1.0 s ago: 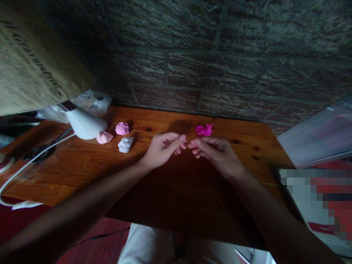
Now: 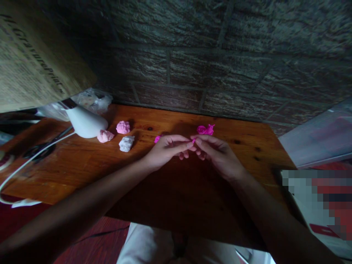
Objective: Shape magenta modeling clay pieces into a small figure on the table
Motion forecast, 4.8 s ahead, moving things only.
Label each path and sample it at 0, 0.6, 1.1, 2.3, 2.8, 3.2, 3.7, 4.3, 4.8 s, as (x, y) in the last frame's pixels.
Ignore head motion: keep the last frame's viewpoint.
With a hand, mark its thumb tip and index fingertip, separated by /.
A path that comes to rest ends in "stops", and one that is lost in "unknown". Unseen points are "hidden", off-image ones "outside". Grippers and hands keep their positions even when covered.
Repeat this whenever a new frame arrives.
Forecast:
left hand: (195, 146)/(195, 148) (195, 145)/(195, 148) (193, 143)/(192, 146) (193, 143)/(196, 146) (192, 140)/(195, 147) (194, 143)/(197, 155) (192, 144)/(194, 146) (194, 146)/(193, 151) (191, 139)/(193, 139)
right hand: (195, 141)/(190, 139) (199, 137)/(193, 137) (197, 137)/(192, 141) (195, 139)/(192, 146) (195, 139)/(192, 145) (192, 146)/(187, 145) (191, 145)/(190, 142) (189, 149)/(192, 144) (196, 139)/(196, 140)

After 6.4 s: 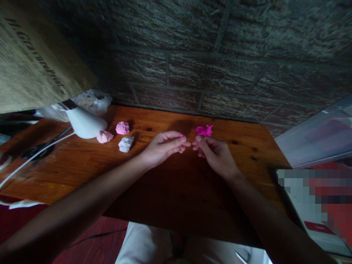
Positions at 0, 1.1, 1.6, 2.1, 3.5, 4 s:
small magenta clay piece: (181, 136) (181, 133) (189, 141) (189, 144) stops
left hand: (187, 141)/(185, 140) (186, 137)/(181, 142) (191, 141)/(192, 152) (192, 139)/(192, 154) (192, 146)/(191, 146) (191, 145)/(190, 149)
right hand: (196, 138)/(195, 150) (193, 139)/(193, 150) (191, 147)/(186, 142) (191, 146)/(188, 146) (191, 145)/(188, 142) (191, 149)/(187, 144)

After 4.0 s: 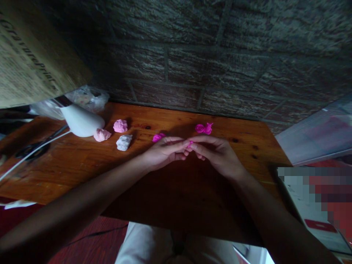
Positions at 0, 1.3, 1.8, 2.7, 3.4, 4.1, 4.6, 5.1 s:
right hand: (191, 148)/(187, 142) (191, 145)/(187, 141) (188, 148)/(186, 142) (190, 146)/(188, 140) (190, 147)/(187, 142) (191, 146)/(188, 141) (192, 146)/(189, 141) (194, 143)/(193, 136)

